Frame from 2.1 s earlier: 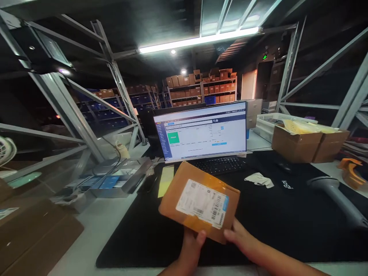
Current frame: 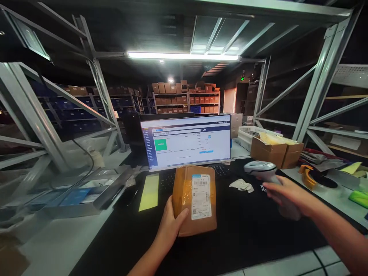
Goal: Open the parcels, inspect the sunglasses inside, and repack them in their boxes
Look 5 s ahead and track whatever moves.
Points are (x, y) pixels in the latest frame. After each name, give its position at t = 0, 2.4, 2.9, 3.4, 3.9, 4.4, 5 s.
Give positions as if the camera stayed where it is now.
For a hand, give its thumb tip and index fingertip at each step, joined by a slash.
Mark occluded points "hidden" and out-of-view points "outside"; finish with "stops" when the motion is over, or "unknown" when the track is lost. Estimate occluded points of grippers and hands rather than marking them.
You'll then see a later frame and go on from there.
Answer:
brown cardboard parcel with yellow tape: (194, 199) hidden (88, 149) (94, 148) (94, 149) (95, 151) (111, 160)
gray handheld barcode scanner: (267, 176) (300, 190) stops
right hand: (262, 182)/(261, 183) (237, 176)/(241, 176) (238, 176)/(240, 178) (237, 177)/(240, 177) (236, 177)/(239, 176) (237, 177)/(239, 176) (239, 171)/(239, 169)

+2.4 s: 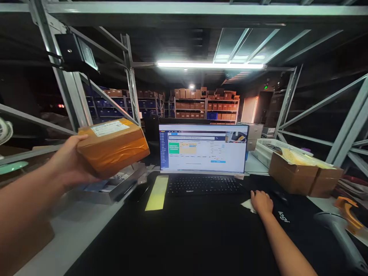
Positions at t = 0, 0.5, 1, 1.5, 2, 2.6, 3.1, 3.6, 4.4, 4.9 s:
brown cardboard parcel with yellow tape: hidden (113, 147) (117, 146) (118, 147) (118, 149) (129, 159) (171, 244) (173, 244) (168, 248) (169, 238)
black utility knife: hidden hidden hidden (246, 188) (245, 190) (250, 183) (246, 178) (236, 177) (161, 222) (194, 224)
right hand: (251, 194)/(256, 195) (252, 194)/(254, 197) (250, 195)/(254, 196) (250, 195)/(253, 194) (250, 195)/(253, 194) (254, 189)/(254, 187) (246, 183)/(249, 179) (237, 182)/(237, 180) (179, 220)/(164, 218) (217, 216)/(199, 224)

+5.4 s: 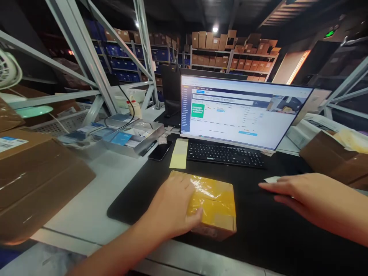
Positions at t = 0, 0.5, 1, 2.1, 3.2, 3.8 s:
brown cardboard parcel with yellow tape: (204, 204) (203, 204) (198, 213) (199, 210) (192, 206) (194, 209)
black utility knife: (220, 183) (215, 172) (218, 171) (247, 202) (228, 256) hidden
left hand: (197, 205)/(192, 198) (200, 195)/(184, 203) (180, 250)/(183, 220) (204, 183)/(204, 175) (181, 188)/(169, 162) (179, 190)/(168, 163)

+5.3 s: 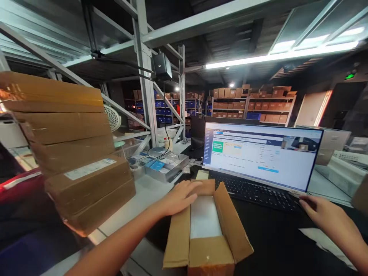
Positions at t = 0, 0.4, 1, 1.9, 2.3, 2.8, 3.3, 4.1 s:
brown cardboard parcel with yellow tape: (207, 228) (208, 227) (210, 231) (219, 241) (231, 253) (242, 236) (246, 227) (242, 225)
silver sunglasses box sleeve: (205, 217) (205, 217) (205, 217) (228, 235) hidden hidden hidden hidden
left hand: (195, 198)/(203, 185) (192, 179)/(202, 183) (188, 186)/(201, 198) (202, 184)/(202, 197) (236, 192)/(223, 195) (217, 231)/(214, 199) (236, 241)/(245, 190) (249, 229)/(261, 187)

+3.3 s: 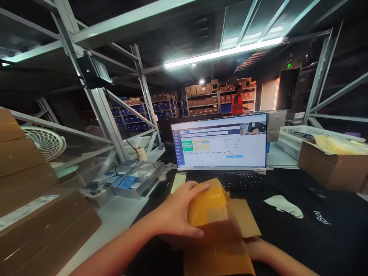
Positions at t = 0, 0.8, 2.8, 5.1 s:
brown cardboard parcel with yellow tape: (212, 222) (208, 222) (106, 215) (106, 215)
silver sunglasses box sleeve: hidden hidden (198, 225) (202, 202)
left hand: (200, 243)/(207, 187) (204, 229)/(215, 181) unknown

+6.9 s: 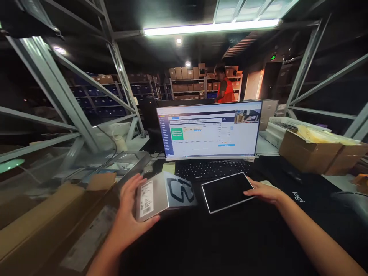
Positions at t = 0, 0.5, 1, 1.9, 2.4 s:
silver sunglasses box sleeve: (166, 195) (147, 197) (154, 195) (155, 193) (156, 189)
silver inner sunglasses box tray: (228, 192) (229, 182) (225, 193) (229, 188) hidden
left hand: (160, 211)/(145, 180) (151, 214)/(125, 181) (160, 214)/(139, 180) (159, 213)/(125, 182) (151, 195)/(137, 174)
right hand: (244, 192)/(235, 177) (239, 183)/(238, 166) (249, 209)/(239, 199) (240, 201)/(236, 173) unknown

